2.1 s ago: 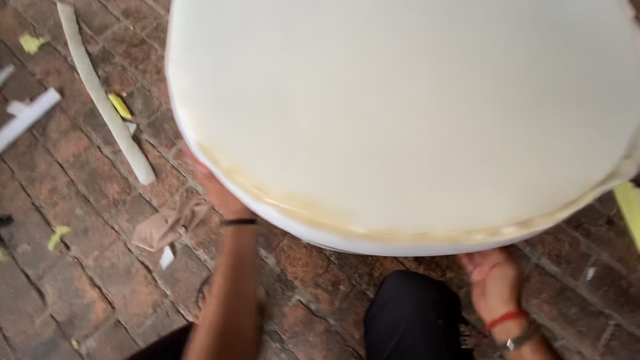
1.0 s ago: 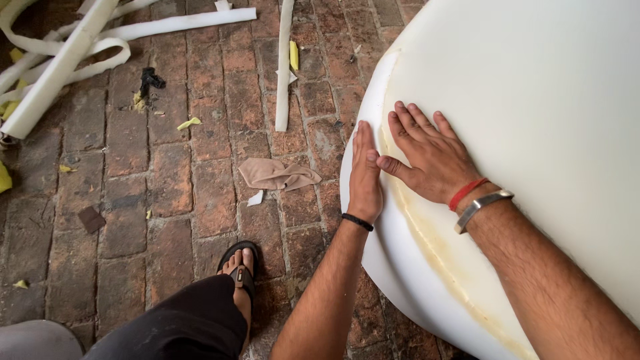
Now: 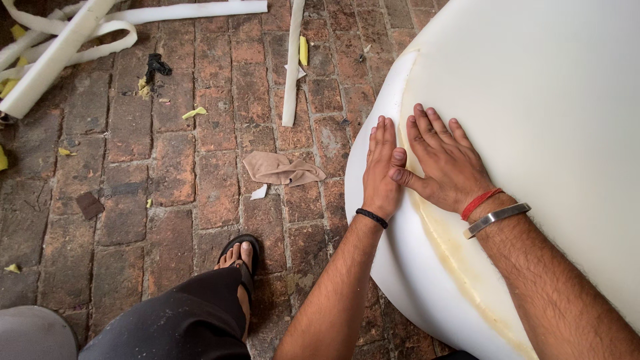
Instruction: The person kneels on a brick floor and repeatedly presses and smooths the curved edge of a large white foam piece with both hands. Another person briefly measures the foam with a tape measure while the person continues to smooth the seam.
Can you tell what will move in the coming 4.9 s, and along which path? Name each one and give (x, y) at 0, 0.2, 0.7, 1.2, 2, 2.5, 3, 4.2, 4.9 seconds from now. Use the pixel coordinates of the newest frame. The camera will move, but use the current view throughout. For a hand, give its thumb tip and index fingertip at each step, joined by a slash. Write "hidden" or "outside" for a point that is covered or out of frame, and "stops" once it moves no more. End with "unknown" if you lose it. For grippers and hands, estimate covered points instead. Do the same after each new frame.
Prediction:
large white foam piece: (510, 165) (511, 165) (513, 164) (523, 175) (521, 183) (522, 186) (522, 179) (561, 174) (565, 167)
left hand: (401, 147)/(387, 119) (403, 147)/(390, 118) (404, 147)/(395, 120) (388, 156)/(379, 127) (418, 172)/(393, 140) (401, 169)/(379, 138) (406, 160)/(387, 130) (427, 93)/(396, 76) (412, 92)/(382, 76)
right hand: (391, 174)/(412, 118) (391, 175)/(411, 119) (389, 171)/(407, 120) (399, 173)/(422, 125) (394, 203)/(413, 139) (400, 194)/(421, 132) (409, 182)/(427, 129) (390, 194)/(418, 136) (390, 192)/(418, 134)

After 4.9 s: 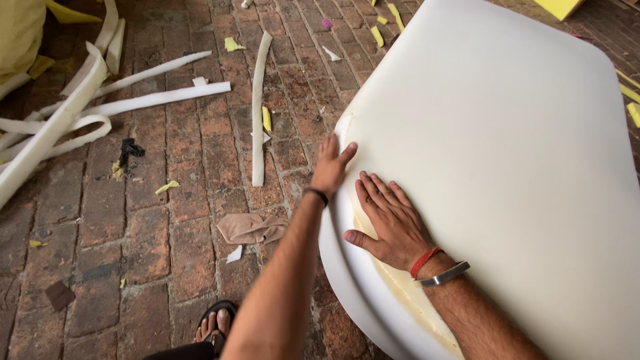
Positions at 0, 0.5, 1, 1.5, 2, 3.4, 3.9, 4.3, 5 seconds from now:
large white foam piece: (485, 190) (480, 188) (462, 221) (450, 225) (449, 231) (453, 244) stops
left hand: (355, 144)/(330, 133) (367, 134)/(350, 114) (355, 245)/(335, 214) (359, 246)/(338, 214) (366, 245)/(346, 214) (395, 276)/(357, 233) (398, 270)/(358, 229) (384, 279)/(348, 235) (387, 265)/(342, 228)
right hand: (345, 233)/(361, 179) (347, 236)/(361, 181) (364, 217)/(364, 175) (361, 258)/(369, 203) (359, 259)/(362, 209) (376, 304)/(374, 232) (371, 300)/(371, 232) (391, 276)/(389, 218) (389, 276)/(387, 222)

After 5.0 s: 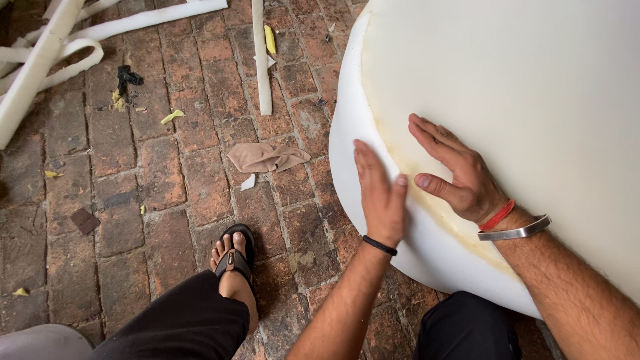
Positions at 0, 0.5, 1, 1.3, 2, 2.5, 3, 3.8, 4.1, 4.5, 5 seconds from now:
left hand: (412, 173)/(362, 139) (375, 151)/(339, 124) (352, 139)/(338, 125) (415, 157)/(363, 123) (385, 162)/(395, 142) (385, 163)/(390, 140) (378, 173)/(354, 143) (410, 189)/(378, 151) (406, 181)/(376, 146) (418, 179)/(375, 143) (411, 183)/(371, 146)
right hand: (417, 178)/(415, 125) (419, 176)/(417, 126) (412, 181)/(411, 130) (412, 182)/(410, 130) (417, 179)/(410, 134) (415, 178)/(407, 137) (410, 186)/(416, 123) (402, 201)/(409, 130) (399, 202)/(404, 133) (400, 195)/(409, 122) (410, 191)/(415, 119)

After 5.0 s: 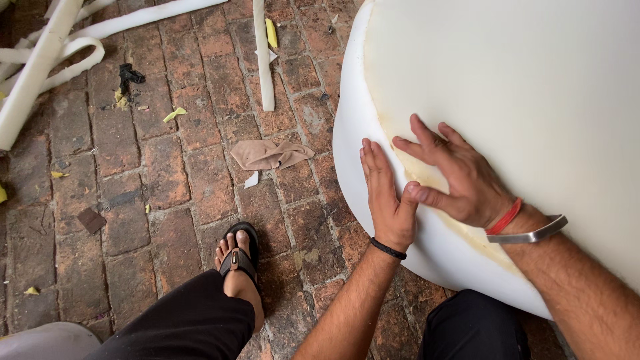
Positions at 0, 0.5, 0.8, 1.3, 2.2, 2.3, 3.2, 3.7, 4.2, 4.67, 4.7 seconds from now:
large white foam piece: (490, 145) (482, 148) (486, 145) (488, 146) (489, 150) (492, 152) (491, 163) (491, 164) (497, 161) stops
left hand: (414, 180)/(373, 142) (417, 182)/(371, 140) (418, 184)/(374, 141) (438, 183)/(387, 139) (437, 183)/(389, 138) (427, 184)/(384, 139) (440, 214)/(382, 168) (437, 212)/(385, 170) (450, 211)/(391, 168) (460, 210)/(396, 166) (460, 210)/(395, 166)
right hand: (412, 190)/(417, 113) (417, 188)/(430, 103) (422, 180)/(441, 97) (401, 202)/(413, 115) (405, 199)/(413, 113) (414, 189)/(428, 103) (432, 209)/(423, 143) (434, 234)/(428, 155) (429, 243)/(418, 163) stops

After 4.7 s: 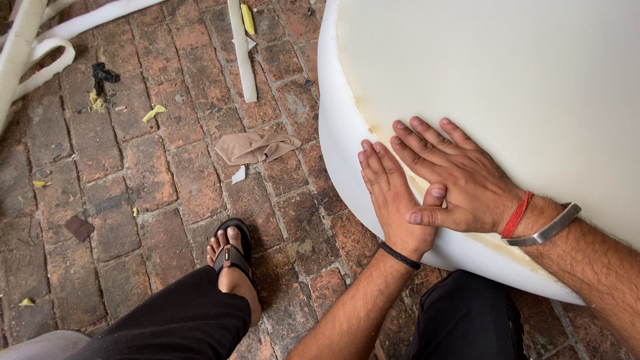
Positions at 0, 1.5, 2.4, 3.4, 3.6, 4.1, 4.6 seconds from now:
large white foam piece: (478, 135) (474, 111) (470, 106) (476, 98) (474, 98) (463, 96) (467, 78)
left hand: (443, 184)/(376, 145) (396, 165)/(340, 129) (392, 170)/(332, 131) (399, 129)/(334, 95) (378, 138)/(324, 100) (359, 121)/(331, 93) (361, 117)/(330, 89)
right hand: (410, 220)/(397, 140) (381, 191)/(388, 97) (383, 188)/(389, 93) (386, 181)/(390, 90) (384, 173)/(394, 77) (357, 149)/(363, 67) (356, 125)/(368, 54)

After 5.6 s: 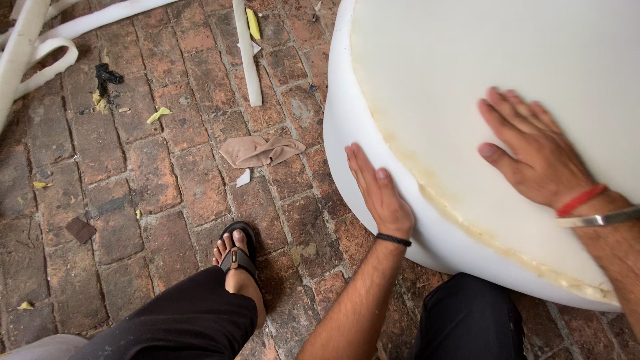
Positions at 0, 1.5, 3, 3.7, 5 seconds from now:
large white foam piece: (484, 138) (487, 131) (486, 131) (463, 107) (449, 104)
left hand: (377, 168)/(353, 142) (391, 112)/(369, 146) (371, 125)/(328, 97) (389, 146)/(350, 117) (380, 131)/(339, 105)
right hand: (473, 145)/(477, 96) (457, 147)/(464, 97) (458, 149)/(465, 96) (376, 159)/(376, 91) (374, 148)/(382, 76)

